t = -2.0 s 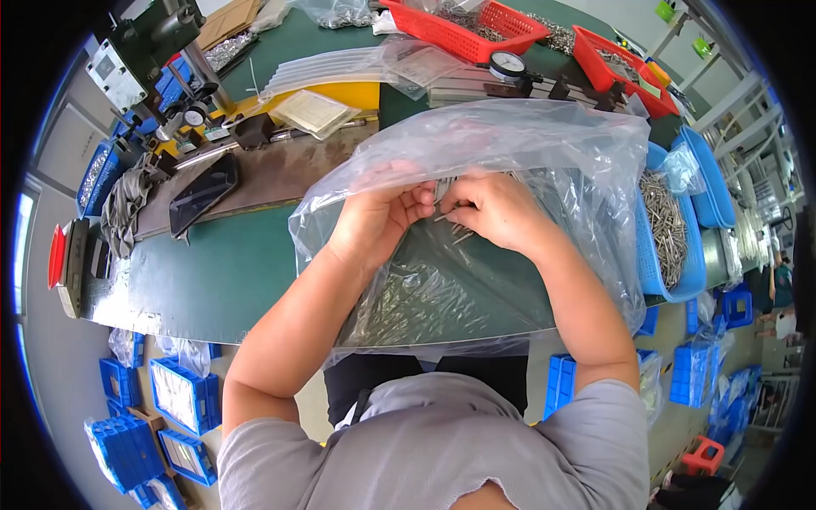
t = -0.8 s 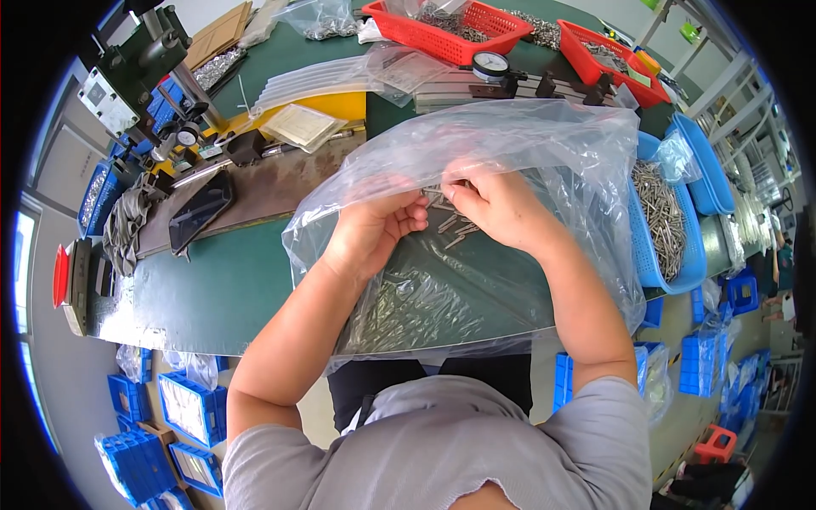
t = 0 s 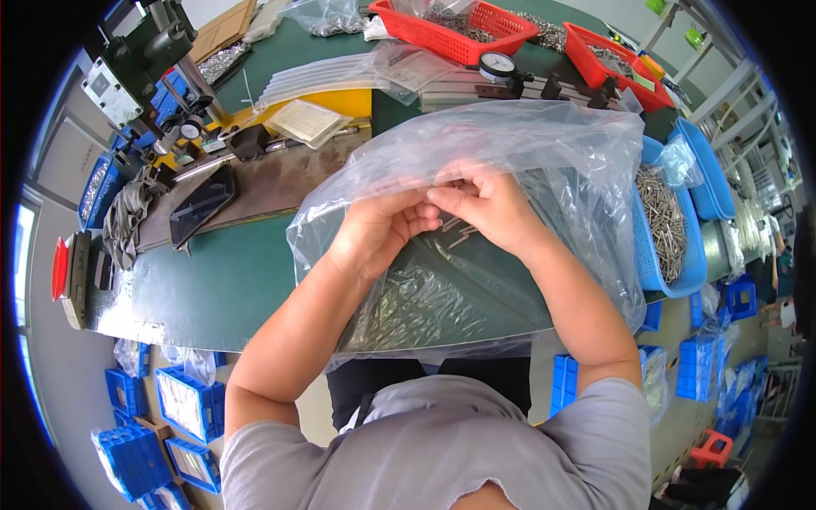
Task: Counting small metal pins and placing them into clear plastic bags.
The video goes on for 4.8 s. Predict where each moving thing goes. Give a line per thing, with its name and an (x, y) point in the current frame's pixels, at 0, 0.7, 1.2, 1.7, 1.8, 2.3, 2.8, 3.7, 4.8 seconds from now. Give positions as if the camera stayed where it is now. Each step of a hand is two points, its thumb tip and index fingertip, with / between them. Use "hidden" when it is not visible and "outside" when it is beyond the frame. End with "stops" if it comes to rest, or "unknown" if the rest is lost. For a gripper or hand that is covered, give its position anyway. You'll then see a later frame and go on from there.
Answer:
small metal pin: hidden hidden (438, 218) (434, 218) (435, 214) (437, 187) (433, 191) hidden hidden
small metal pin: hidden hidden hidden hidden hidden hidden hidden (430, 207) (442, 186)
left hand: (420, 186)/(430, 183) (396, 172)/(407, 172) (400, 176)/(412, 174) (406, 178)/(414, 176) (405, 180)/(412, 178) (416, 186)/(423, 183) (420, 188)/(428, 183) (386, 169)/(391, 166) (419, 189)/(425, 186)
right hand: (439, 193)/(439, 194) (452, 208)/(454, 195) (458, 217)/(459, 208) (454, 214)/(456, 208) (455, 205)/(457, 199) (458, 180)/(458, 170) (442, 184)/(435, 181) (440, 214)/(440, 203) (463, 176)/(459, 165)

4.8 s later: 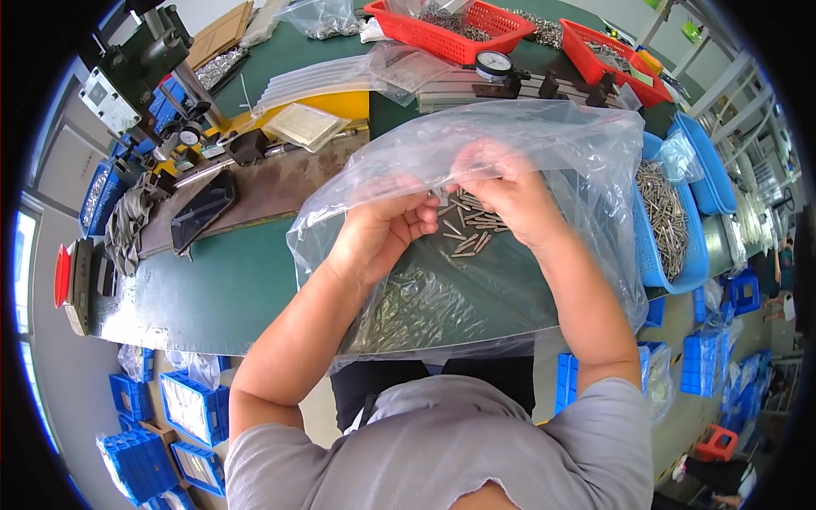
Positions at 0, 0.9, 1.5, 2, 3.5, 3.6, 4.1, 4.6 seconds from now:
small metal pin: hidden hidden hidden hidden (442, 204) (439, 206) (437, 187) (435, 191)
left hand: (419, 190)/(424, 187) (422, 192)/(433, 188) (407, 181)/(414, 181) (413, 187)/(421, 184) (404, 179)/(414, 176) (402, 180)/(415, 176) (419, 188)/(426, 183) (425, 192)/(433, 186)
right hand: (461, 176)/(457, 165) (442, 193)/(438, 190) (458, 191)/(453, 191) (460, 186)/(456, 185) (444, 208)/(443, 199) (442, 214)/(441, 201) (457, 179)/(454, 165) (442, 188)/(439, 186)

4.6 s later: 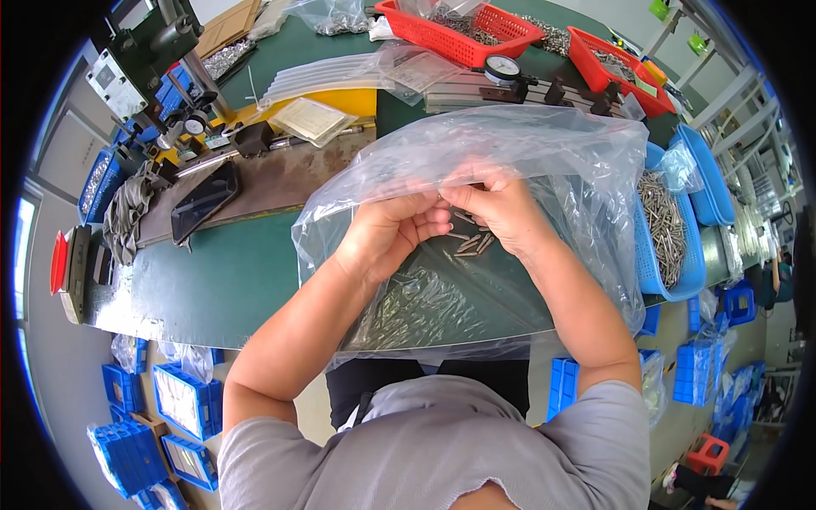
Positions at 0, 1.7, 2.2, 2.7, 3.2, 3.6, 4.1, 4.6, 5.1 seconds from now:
small metal pin: hidden hidden hidden (445, 223) (445, 219) (449, 193) (446, 197) (443, 196) hidden
left hand: (429, 191)/(437, 187) (429, 192)/(438, 187) (413, 183)/(424, 184) (414, 183)/(425, 183) (416, 182)/(423, 181) (427, 191)/(431, 186) (433, 197)/(442, 195) (432, 197)/(442, 193) (404, 175)/(414, 176)
right hand: (447, 189)/(444, 186) (453, 187)/(449, 184) (468, 194)/(466, 196) (461, 224)/(462, 214) (461, 219)/(465, 211) (467, 194)/(464, 187) (452, 198)/(456, 192) (449, 196)/(449, 195) (487, 157)/(477, 163)

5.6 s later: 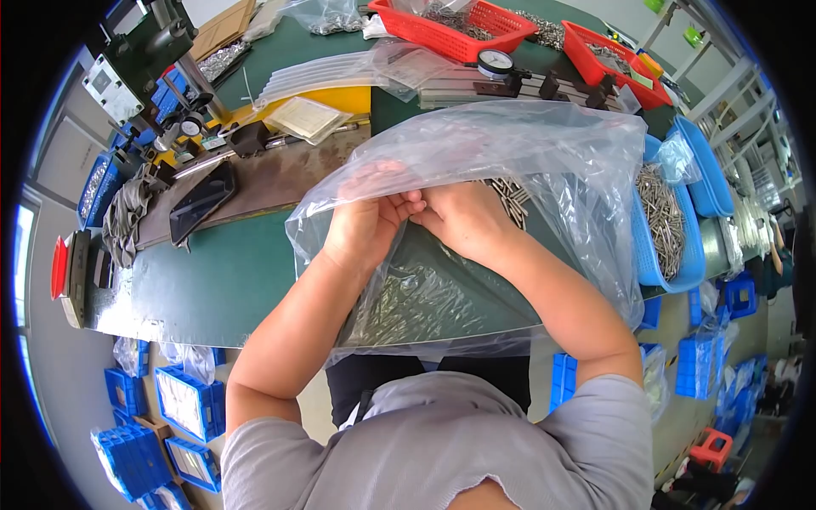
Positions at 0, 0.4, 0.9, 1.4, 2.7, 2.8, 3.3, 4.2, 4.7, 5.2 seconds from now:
large clear plastic bag: (476, 219) (478, 217) (476, 216) (498, 219) (478, 226) (479, 227) (475, 226) (468, 223) (471, 221) (478, 221)
small metal pin: hidden (457, 185) (434, 190) hidden hidden hidden hidden hidden hidden hidden
left hand: (390, 163)/(402, 167) (414, 179)/(421, 178) (420, 186)/(430, 182) (421, 186)/(430, 183) (417, 174)/(422, 174) (419, 172)/(424, 173) unknown
right hand: (430, 215)/(428, 199) (464, 174)/(471, 179) (446, 185)/(444, 179) (451, 180)/(450, 177) (527, 218)/(519, 207) (527, 207)/(526, 201) (485, 205)/(481, 190) (526, 220)/(515, 204) (493, 238)/(493, 231) (473, 174)/(466, 169)

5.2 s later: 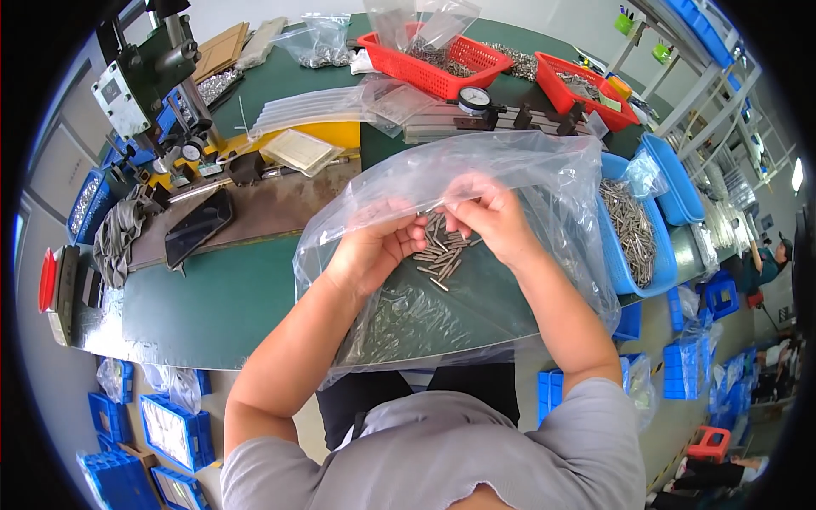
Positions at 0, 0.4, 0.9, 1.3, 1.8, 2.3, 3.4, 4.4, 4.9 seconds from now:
large clear plastic bag: (459, 245) (463, 243) (475, 240) (478, 239) (476, 236) (474, 235) (472, 238) (461, 243) (460, 239)
small metal pin: (436, 204) (423, 216) hidden hidden hidden hidden hidden hidden hidden
left hand: (405, 211)/(414, 209) (412, 216)/(418, 213) (408, 213)/(415, 212) (402, 210)/(409, 210) (400, 217)/(405, 210) (415, 227)/(419, 228) (388, 208)/(394, 205) (379, 202)/(383, 199) (402, 213)/(404, 213)
right hand: (453, 202)/(447, 198) (433, 220)/(430, 215) (451, 198)/(443, 196) (470, 222)/(469, 216) (467, 242)/(471, 236) (454, 222)/(451, 217) (472, 186)/(458, 183) (424, 240)/(422, 225) (445, 216)/(442, 207)

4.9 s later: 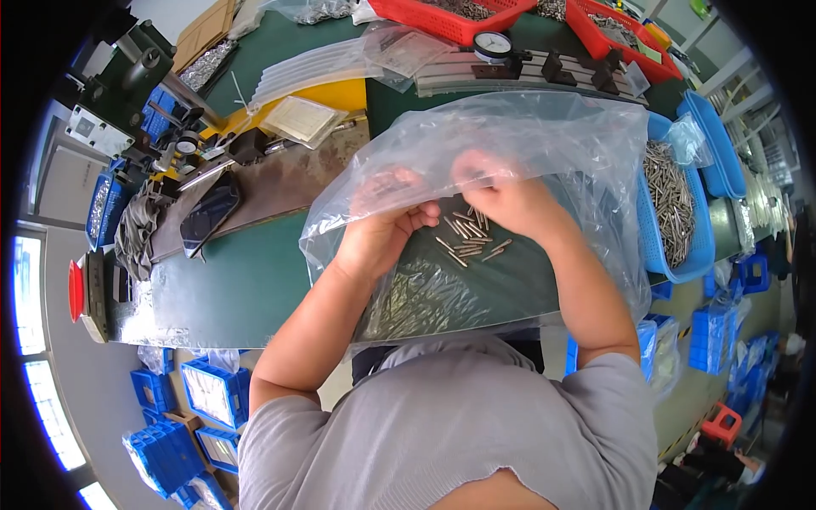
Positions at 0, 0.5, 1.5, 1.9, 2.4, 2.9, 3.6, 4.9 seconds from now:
left hand: (417, 185)/(420, 183) (424, 191)/(431, 187) (395, 171)/(408, 172) (404, 178)/(415, 177) (411, 183)/(419, 179) (419, 189)/(427, 186) (401, 175)/(413, 177) (414, 186)/(423, 183)
right hand: (466, 184)/(463, 173) (454, 187)/(447, 182) (458, 185)/(448, 164) (462, 181)/(458, 165) (458, 178)/(460, 168) (441, 192)/(441, 183) (463, 206)/(466, 197) (446, 190)/(446, 184)

